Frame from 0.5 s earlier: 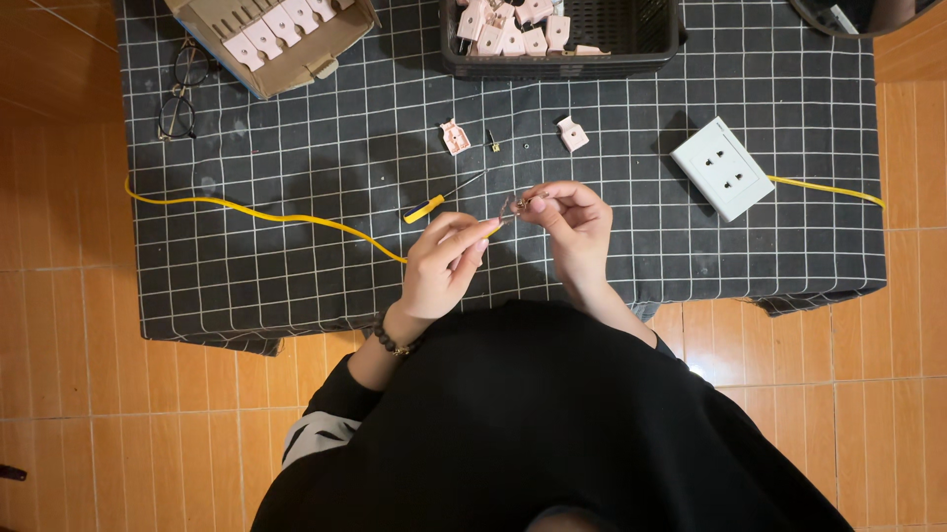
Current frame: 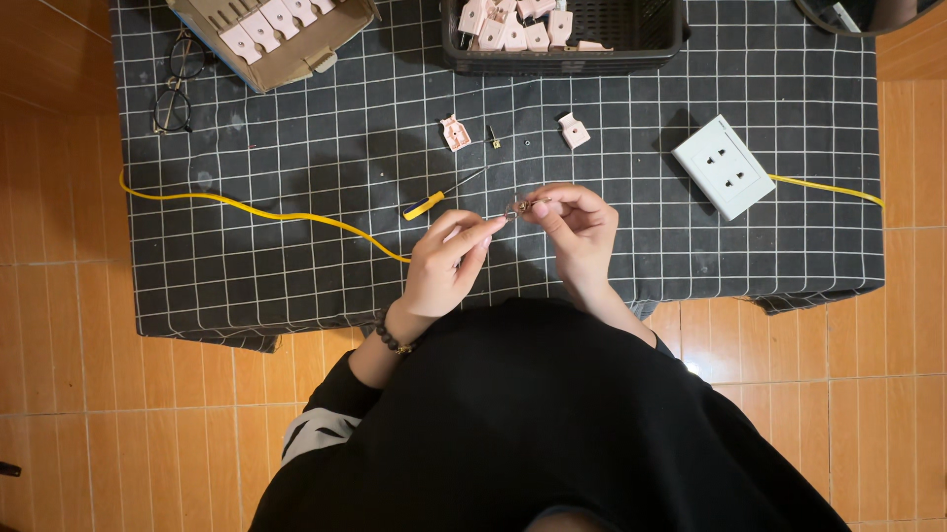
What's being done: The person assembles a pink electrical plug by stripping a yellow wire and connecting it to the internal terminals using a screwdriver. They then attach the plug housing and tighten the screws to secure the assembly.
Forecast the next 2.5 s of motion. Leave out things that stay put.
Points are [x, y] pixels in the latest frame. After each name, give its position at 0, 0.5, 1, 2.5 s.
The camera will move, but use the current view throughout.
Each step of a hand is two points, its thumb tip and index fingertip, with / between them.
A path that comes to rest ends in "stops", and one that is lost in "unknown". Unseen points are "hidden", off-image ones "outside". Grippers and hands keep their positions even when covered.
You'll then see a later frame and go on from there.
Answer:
yellow-handled screwdriver: [438, 197] [438, 197] [438, 197] [443, 216]
left hand: [484, 235]/[504, 221] [480, 236]/[503, 221] [480, 238]/[503, 225] [437, 220]/[441, 205]
right hand: [532, 202]/[537, 197] [522, 217]/[533, 211] [524, 221]/[534, 218] [540, 213]/[547, 209]

